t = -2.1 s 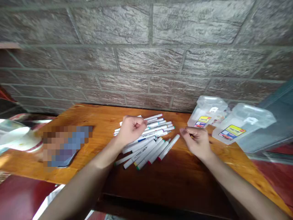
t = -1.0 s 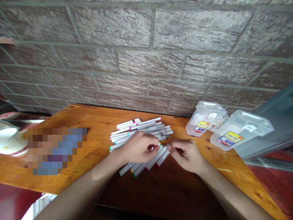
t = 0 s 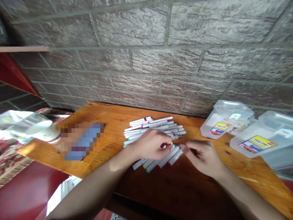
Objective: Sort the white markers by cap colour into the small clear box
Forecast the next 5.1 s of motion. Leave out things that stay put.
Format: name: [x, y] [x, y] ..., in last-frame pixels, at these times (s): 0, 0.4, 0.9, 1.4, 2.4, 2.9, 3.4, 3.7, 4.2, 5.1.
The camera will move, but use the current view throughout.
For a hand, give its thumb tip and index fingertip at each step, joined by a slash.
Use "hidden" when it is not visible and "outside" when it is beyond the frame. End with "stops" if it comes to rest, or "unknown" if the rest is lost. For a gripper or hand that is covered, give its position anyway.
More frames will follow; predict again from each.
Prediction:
small clear marker box with yellow label: [223, 120] [223, 120] [223, 120] [223, 120] [167, 124] [168, 127] [169, 130] [169, 129] [169, 129] [171, 132]
left hand: [166, 146]/[163, 151] [166, 146]/[163, 151] [167, 144]/[164, 149] [165, 141]/[164, 147] [169, 134]/[171, 119] [168, 136]/[173, 123] [169, 140]/[171, 125] [169, 140]/[171, 124] [168, 140]/[172, 125] [172, 143]/[178, 122]
right hand: [183, 146]/[195, 158] [182, 146]/[194, 158] [184, 145]/[197, 159] [233, 115]/[242, 90] [177, 111]/[178, 93] [178, 111]/[178, 101] [177, 114]/[178, 104] [177, 114]/[178, 105] [177, 115]/[178, 112] [191, 105]/[185, 88]

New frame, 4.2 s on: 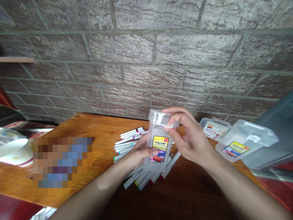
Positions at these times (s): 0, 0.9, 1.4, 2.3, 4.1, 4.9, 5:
small clear marker box with yellow label: [160, 141] [162, 143] [159, 148] [160, 151] [169, 152] stops
left hand: [159, 153]/[162, 137] [163, 156]/[168, 133] [161, 144]/[164, 136] [161, 148]/[162, 140] [173, 186]/[170, 152] [175, 181]/[171, 138] [175, 180]/[172, 139]
right hand: [166, 128]/[166, 126] [177, 119]/[171, 104] [167, 137]/[161, 123] [170, 133]/[163, 125] [184, 110]/[178, 123] [176, 116]/[170, 125] [175, 117]/[169, 126]

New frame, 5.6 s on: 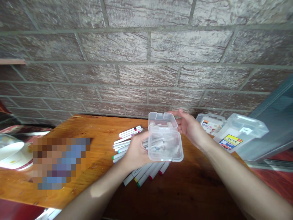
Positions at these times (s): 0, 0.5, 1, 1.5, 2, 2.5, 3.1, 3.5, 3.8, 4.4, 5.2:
small clear marker box with yellow label: [165, 141] [162, 122] [186, 136] [203, 150] [195, 136] [197, 130] [234, 170] [238, 190] [220, 185] [212, 169] [210, 163]
white marker with red ends: [165, 167] [165, 167] [165, 167] [165, 167] [165, 167] [165, 167] [165, 167] [165, 167] [165, 167] [165, 167] [174, 158]
left hand: [169, 160]/[167, 134] [169, 142]/[162, 122] [186, 152]/[184, 135] [194, 164]/[190, 145] [188, 149]/[181, 128] [193, 140]/[181, 119] [215, 161]/[226, 133] [228, 175]/[236, 152] [213, 164]/[230, 167] [205, 154]/[221, 146] [166, 165]/[165, 159]
right hand: [176, 108]/[167, 114] [186, 127]/[183, 129] [200, 121]/[189, 119] [206, 124]/[191, 124] [206, 126]/[195, 122] [212, 126]/[205, 122] [240, 191]/[230, 173] [228, 207]/[220, 199] [212, 198]/[217, 205] [205, 180]/[215, 192] [243, 175]/[242, 178]

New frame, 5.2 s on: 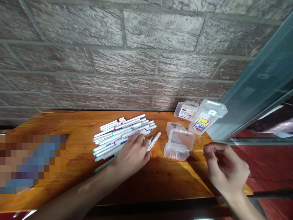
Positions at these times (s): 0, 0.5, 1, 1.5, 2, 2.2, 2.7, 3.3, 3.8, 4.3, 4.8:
small clear marker box with yellow label: [179, 141] [179, 141] [179, 141] [177, 141] [167, 131] [167, 132] [166, 131] [156, 120] stops
white marker with red ends: [153, 142] [147, 139] [143, 130] [128, 105] [129, 106] [128, 107] [127, 108] [124, 104] [113, 116] [122, 114] [118, 116]
left hand: [147, 151]/[147, 146] [142, 146]/[140, 143] [137, 136]/[137, 139] [126, 116]/[125, 120] [124, 118]/[123, 121] [122, 118]/[122, 122] [121, 120]/[120, 124] [122, 115]/[125, 113] [121, 122]/[124, 123] [115, 122]/[122, 125] [124, 125]/[125, 126]
right hand: [205, 147]/[204, 150] [189, 154]/[187, 155] [139, 162]/[132, 163] [184, 139]/[187, 127] [173, 126]/[173, 123] [172, 127]/[173, 123] [167, 148]/[172, 118] [175, 123]/[177, 107] [147, 122]/[144, 125] [152, 123]/[148, 122] [148, 126]/[146, 122]

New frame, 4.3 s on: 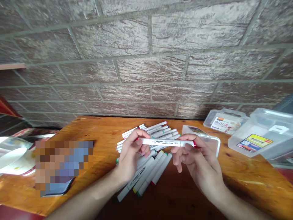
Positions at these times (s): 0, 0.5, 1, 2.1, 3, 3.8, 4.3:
left hand: [142, 137]/[149, 140] [151, 142]/[152, 141] [144, 137]/[149, 141] [143, 134]/[151, 136] [150, 137]/[153, 137] [149, 138]/[152, 136] [147, 133]/[154, 135]
right hand: [187, 141]/[181, 139] [181, 145]/[178, 139] [180, 142]/[176, 142] [188, 136]/[180, 136] [181, 139]/[180, 137] [182, 141]/[178, 136] [191, 135]/[180, 132]

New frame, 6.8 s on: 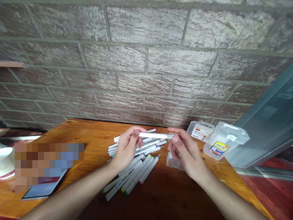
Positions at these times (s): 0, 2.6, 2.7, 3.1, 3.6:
white marker with red ends: [156, 136] [155, 176] stops

